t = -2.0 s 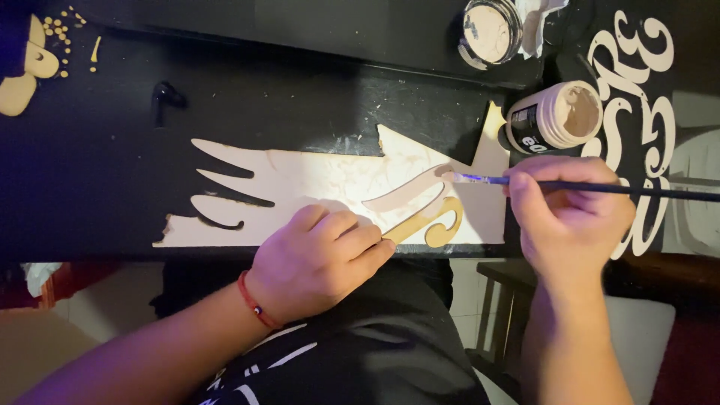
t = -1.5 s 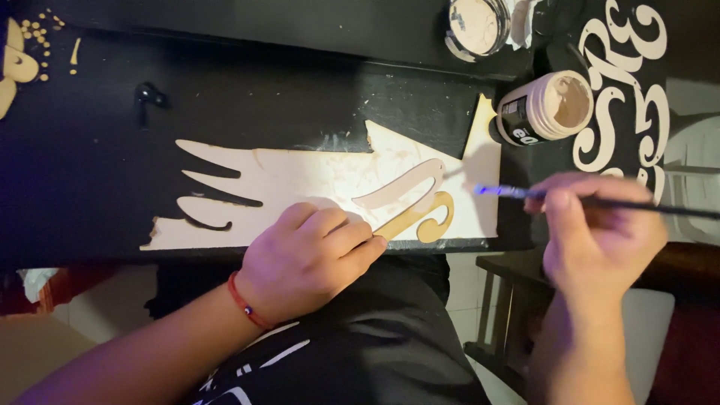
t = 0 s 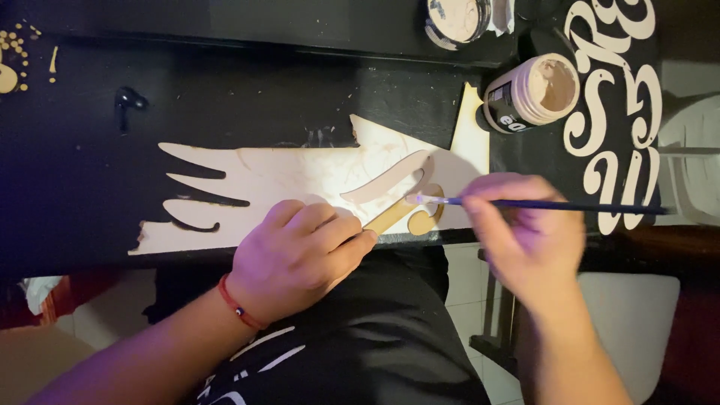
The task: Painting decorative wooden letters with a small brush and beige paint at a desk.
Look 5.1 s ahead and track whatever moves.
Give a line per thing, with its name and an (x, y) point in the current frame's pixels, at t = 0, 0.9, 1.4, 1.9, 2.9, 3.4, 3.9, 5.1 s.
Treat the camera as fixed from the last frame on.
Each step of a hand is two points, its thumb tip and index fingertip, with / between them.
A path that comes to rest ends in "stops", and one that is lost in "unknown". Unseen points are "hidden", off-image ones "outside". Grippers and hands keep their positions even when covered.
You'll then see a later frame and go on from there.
thin black-handled paintbrush: (538, 205) (576, 198) (585, 195) (591, 206) (578, 220) (574, 197) (545, 295) (676, 104)
left hand: (365, 236)/(362, 239) (365, 236)/(362, 240) (364, 236)/(361, 241) (364, 236)/(360, 243) (366, 234)/(365, 239) (367, 234)/(363, 241) (367, 234)/(364, 239) (374, 251)/(378, 243)
right hand: (476, 197)/(487, 196) (512, 194)/(526, 193) (523, 188)/(530, 191) (533, 196)/(543, 199) (522, 215)/(531, 219) (519, 186)/(530, 195) (491, 261)/(499, 263) (616, 95)/(627, 87)

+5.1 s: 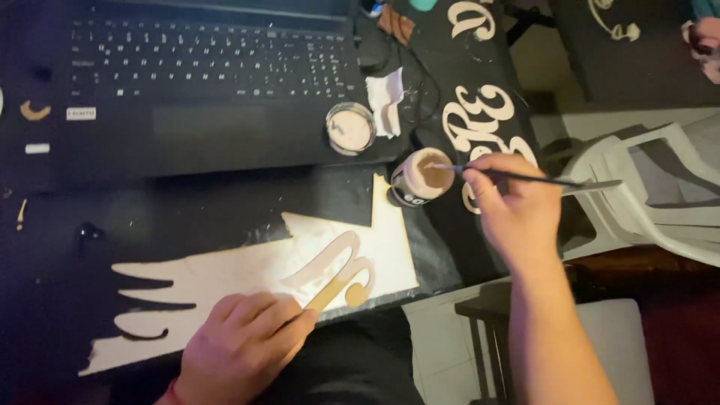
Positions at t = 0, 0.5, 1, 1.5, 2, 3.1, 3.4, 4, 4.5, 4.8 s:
thin black-handled paintbrush: (506, 174) (489, 186) (525, 176) (462, 271) (427, 269) (429, 284) (420, 307) (416, 311) (424, 315) (448, 288)
wooden script letter with a long stem and curl: (335, 270) (337, 268) (339, 265) (327, 269) (324, 273) stops
left hand: (307, 327)/(311, 318) (308, 323)/(313, 314) (313, 320)/(315, 311) (298, 316)/(304, 316) (292, 310)/(287, 329) (290, 319)/(286, 325) (290, 317)/(288, 320) (291, 315)/(286, 324) (291, 313)/(283, 327) (297, 316)/(285, 327)
right hand: (469, 172)/(473, 167) (453, 174)/(457, 171) (497, 170)/(502, 169) (437, 279)/(449, 270) (396, 278)/(408, 274) (387, 283)/(393, 287) (375, 308)/(381, 309) (371, 308)/(378, 312) (383, 309)/(391, 310) (410, 281)/(421, 286)

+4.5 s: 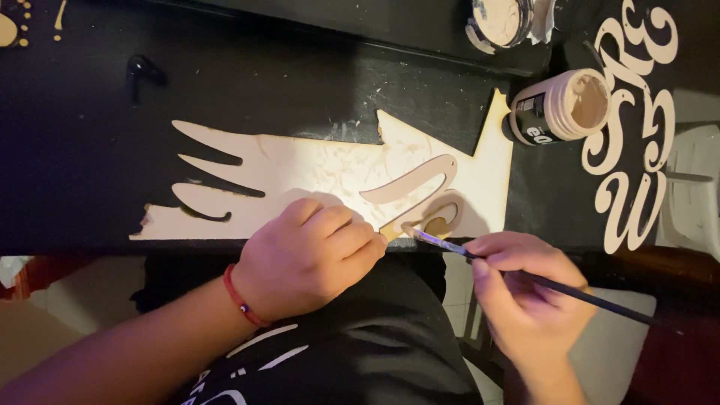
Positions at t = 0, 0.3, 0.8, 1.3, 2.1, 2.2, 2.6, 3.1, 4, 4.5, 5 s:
thin black-handled paintbrush: (540, 281) (577, 258) (564, 260) (553, 267) (599, 257) (588, 259) (609, 255) (578, 261) (613, 245) (563, 306) (545, 305)
left hand: (378, 236)/(361, 248) (383, 241)/(362, 249) (384, 237)/(361, 249) (381, 237)/(364, 246) (388, 236)/(367, 246) (386, 235)/(368, 245) (390, 237)/(379, 241) (387, 238)/(377, 241) (389, 234)/(364, 248) (387, 240)/(383, 242) (384, 234)/(367, 246)
right hand: (482, 260)/(495, 264) (521, 236)/(537, 246) (505, 236)/(519, 246) (494, 243)/(509, 253) (540, 230)/(558, 241) (527, 233)/(543, 243) (547, 227)/(564, 241) (519, 235)/(531, 248) (556, 220)/(572, 233) (520, 283)/(536, 283) (502, 285)/(518, 283)

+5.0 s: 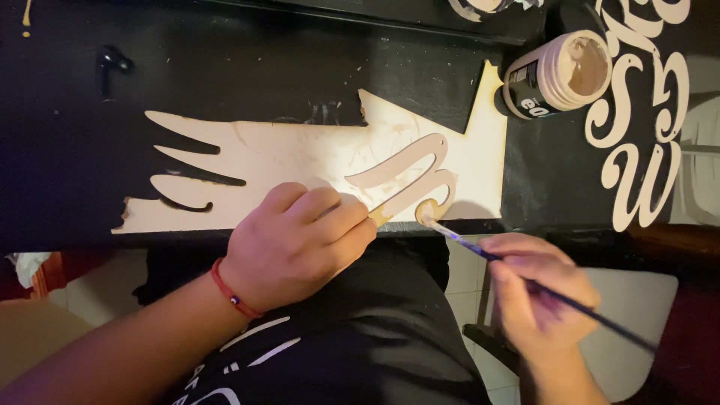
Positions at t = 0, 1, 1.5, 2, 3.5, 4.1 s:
thin black-handled paintbrush: (540, 287) (540, 273) (531, 292) (538, 294) (568, 268) (559, 266)
right hand: (495, 267)/(511, 265) (498, 249)/(515, 252) (481, 263)/(497, 264) (484, 267)/(498, 265) (519, 255)/(536, 254) (515, 252)/(532, 250)

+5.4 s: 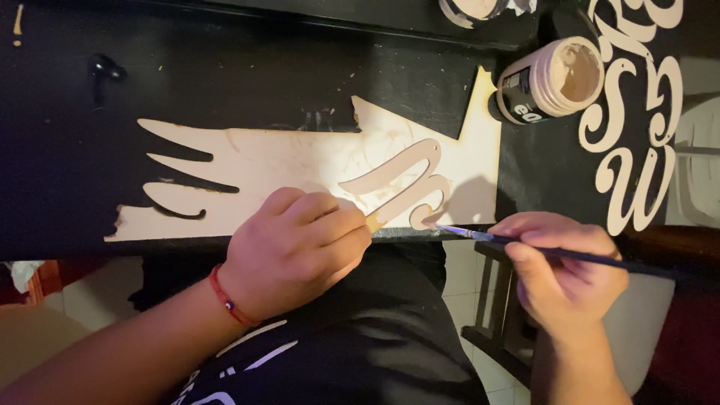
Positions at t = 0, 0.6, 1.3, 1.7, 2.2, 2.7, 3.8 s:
thin black-handled paintbrush: (565, 253) (561, 220) outside (702, 90) (690, 78) outside (514, 270)
wooden script letter with a long stem and curl: (404, 185) (403, 182) (406, 183) (413, 185) (417, 183) (418, 185) (406, 184)
left hand: (358, 220)/(343, 245) (361, 223)/(351, 239) (364, 227)/(344, 255) (372, 233)/(352, 248) (372, 230)/(351, 252) (369, 244)/(359, 250) (361, 223)/(335, 236)
right hand: (512, 244)/(530, 242) (515, 212)/(533, 216) outside (660, 75)/(663, 77) (648, 61)/(647, 73) outside (473, 253)/(481, 252)

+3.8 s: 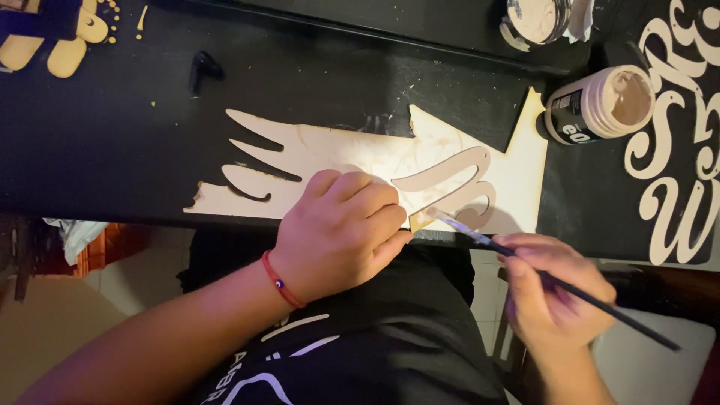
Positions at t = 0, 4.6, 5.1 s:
thin black-handled paintbrush: (554, 279) hidden (610, 323)
wooden script letter with a long stem and curl: (454, 188) (412, 186) (417, 181)
left hand: (408, 220)/(383, 230) (382, 241)/(363, 235) (394, 246)/(363, 231)

